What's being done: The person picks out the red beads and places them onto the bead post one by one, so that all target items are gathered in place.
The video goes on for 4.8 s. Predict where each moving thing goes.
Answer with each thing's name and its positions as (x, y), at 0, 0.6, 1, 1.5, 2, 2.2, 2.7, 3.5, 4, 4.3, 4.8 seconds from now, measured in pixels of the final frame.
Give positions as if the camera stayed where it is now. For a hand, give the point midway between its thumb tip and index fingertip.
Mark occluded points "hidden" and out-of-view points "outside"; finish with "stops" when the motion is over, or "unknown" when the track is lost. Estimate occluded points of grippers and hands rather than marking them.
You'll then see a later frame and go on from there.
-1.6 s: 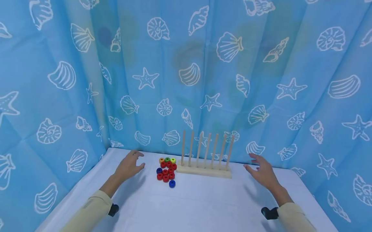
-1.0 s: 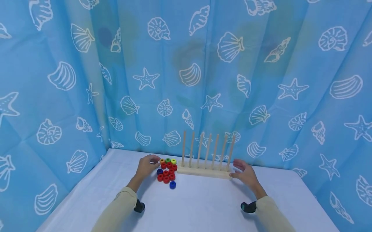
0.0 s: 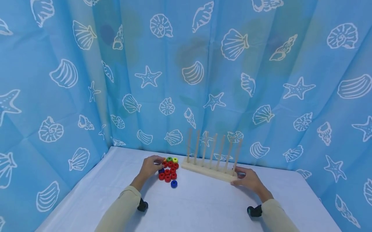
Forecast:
wooden stand with seven posts: (210, 170) (215, 179) stops
red bead: (165, 164) (165, 164) (165, 164) (165, 164) (165, 163) (164, 162) (167, 154) (190, 134) (195, 134) (196, 134) (195, 138)
left hand: (168, 161) (168, 161) (169, 160) (170, 161) (170, 161) (170, 161) (172, 151) (193, 134) (198, 133) (199, 133) (199, 136)

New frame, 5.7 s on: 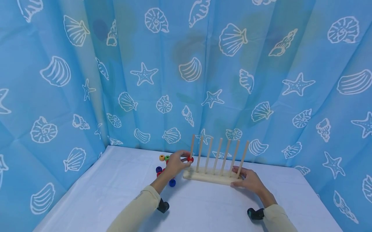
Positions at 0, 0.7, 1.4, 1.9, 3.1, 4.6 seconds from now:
red bead: (190, 160) (189, 168) stops
red bead: (159, 175) (159, 175) (159, 175) (159, 175) (160, 175) (178, 145)
left hand: (194, 156) (193, 165) (186, 160) (168, 168) (166, 174) (182, 144)

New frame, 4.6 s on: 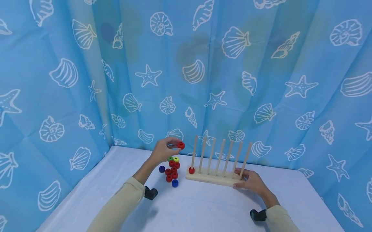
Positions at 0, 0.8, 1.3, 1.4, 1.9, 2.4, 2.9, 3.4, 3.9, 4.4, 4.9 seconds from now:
red bead: (181, 145) (194, 133) (195, 133) (195, 133) (197, 132) (197, 133) (195, 142) (193, 159) (192, 166) stops
left hand: (184, 145) (196, 133) (198, 133) (198, 133) (199, 132) (199, 133) (198, 141) (196, 156) (195, 163) (194, 164) (180, 158)

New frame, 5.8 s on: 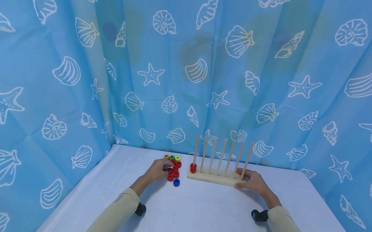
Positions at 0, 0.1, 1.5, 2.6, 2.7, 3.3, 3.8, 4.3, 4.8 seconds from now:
red bead: (170, 170) (170, 170) (171, 160) (189, 138) (190, 135) (197, 133) (198, 134) (196, 150) (194, 162)
left hand: (175, 167) (175, 168) (176, 159) (193, 138) (195, 135) (201, 133) (202, 134) (200, 148) (198, 159)

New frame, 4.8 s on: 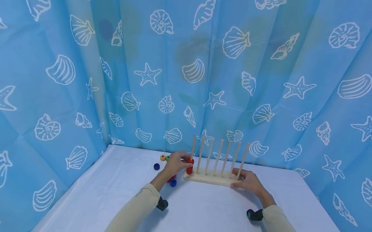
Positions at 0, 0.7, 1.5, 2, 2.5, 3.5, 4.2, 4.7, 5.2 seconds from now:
red bead: (169, 180) (169, 180) (169, 180) (169, 180) (168, 177) (174, 159) (189, 131) (197, 131) (195, 134)
left hand: (195, 159) (194, 162) (180, 161) (173, 172) (173, 176) (179, 158) (192, 131) (200, 131) (199, 134)

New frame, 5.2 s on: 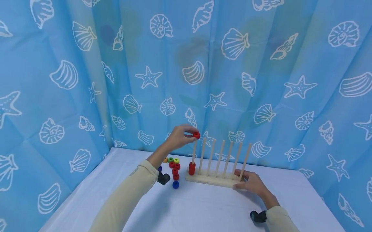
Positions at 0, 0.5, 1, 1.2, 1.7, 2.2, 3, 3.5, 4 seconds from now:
red bead: (196, 135) (196, 140) (194, 156) (193, 159) stops
left hand: (200, 135) (199, 140) (197, 154) (197, 157) (196, 159) (196, 158) (179, 167) stops

